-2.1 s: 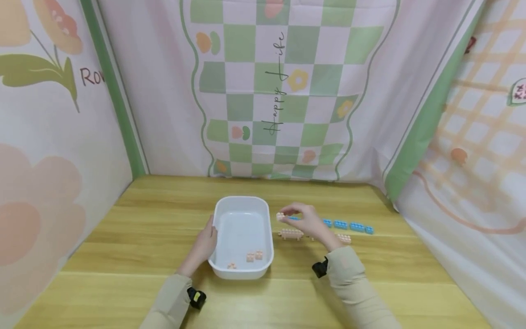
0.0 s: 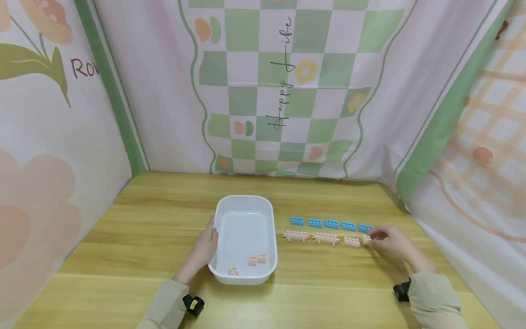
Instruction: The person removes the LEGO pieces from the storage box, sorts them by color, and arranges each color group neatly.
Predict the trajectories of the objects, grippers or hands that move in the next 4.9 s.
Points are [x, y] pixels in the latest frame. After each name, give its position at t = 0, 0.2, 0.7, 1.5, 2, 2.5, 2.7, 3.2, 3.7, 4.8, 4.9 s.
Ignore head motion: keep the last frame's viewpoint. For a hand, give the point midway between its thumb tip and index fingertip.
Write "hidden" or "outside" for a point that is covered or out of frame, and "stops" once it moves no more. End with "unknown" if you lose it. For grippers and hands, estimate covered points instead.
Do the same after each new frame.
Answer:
right hand: [377, 240] [377, 242] [379, 245] [382, 239] [326, 218] [269, 230] [258, 236] [243, 251] [240, 260] [244, 270] [244, 271]

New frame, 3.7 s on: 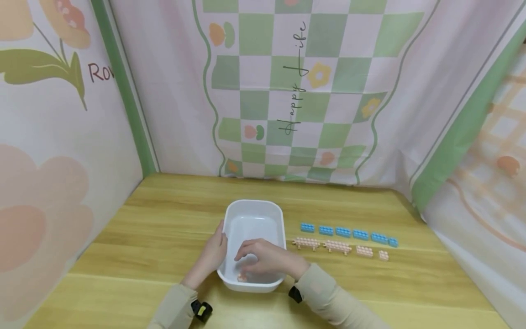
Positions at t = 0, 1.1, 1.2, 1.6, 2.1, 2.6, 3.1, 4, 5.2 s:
small pink LEGO brick: [242, 278] [242, 276] [242, 276] [241, 275] [239, 268] [238, 259] [238, 254] [267, 233] [315, 228]
right hand: [249, 266] [253, 277] [253, 277] [253, 276] [250, 268] [249, 259] [249, 255] [278, 233] [326, 229]

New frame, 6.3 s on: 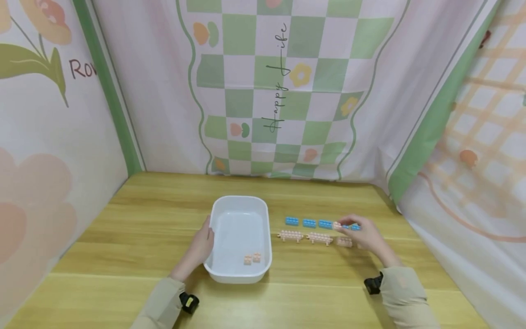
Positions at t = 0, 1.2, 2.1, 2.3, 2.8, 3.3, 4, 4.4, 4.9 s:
small pink LEGO brick: [337, 226] [367, 236] [371, 245] [370, 245] stops
right hand: [348, 225] [379, 237] [382, 246] [380, 246] [376, 245] [377, 240] [345, 223] [312, 221] [281, 224]

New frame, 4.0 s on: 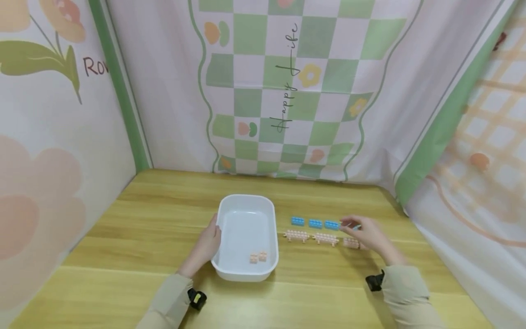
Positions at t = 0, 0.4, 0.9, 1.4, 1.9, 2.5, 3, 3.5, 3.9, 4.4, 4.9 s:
small pink LEGO brick: [253, 259] [253, 259] [253, 259] [253, 259] [253, 259] [254, 258] [252, 254] [249, 248] [249, 244] [263, 232] [281, 227]
right hand: [351, 224] [319, 222] [287, 224] [266, 243] [262, 254] [266, 259] [265, 256] [260, 252] [261, 246] [273, 231] [292, 227]

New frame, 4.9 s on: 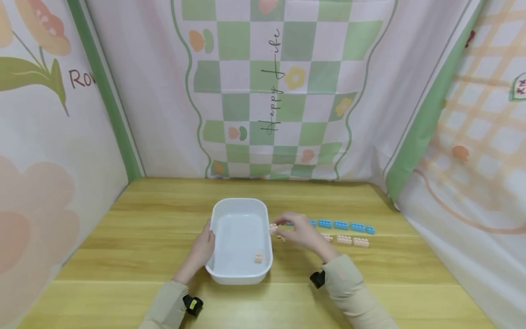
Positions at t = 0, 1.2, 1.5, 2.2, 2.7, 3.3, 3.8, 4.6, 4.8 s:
small pink LEGO brick: [274, 228] [329, 223] [342, 224] [371, 230] [375, 240] [372, 241] stops
right hand: [284, 227] [341, 224] [354, 225] [383, 232] [385, 240] [383, 242] [382, 244] [373, 223] [357, 218]

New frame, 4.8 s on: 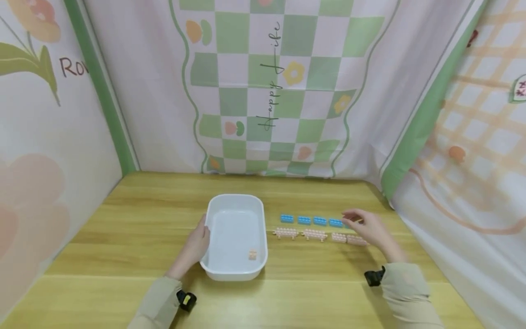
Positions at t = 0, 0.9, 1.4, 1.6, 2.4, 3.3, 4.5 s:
small pink LEGO brick: [252, 255] [252, 255] [252, 255] [252, 255] [251, 251] [246, 250] [243, 243]
right hand: [353, 217] [289, 224] [266, 233] [261, 238] [263, 252] [257, 251] [252, 245]

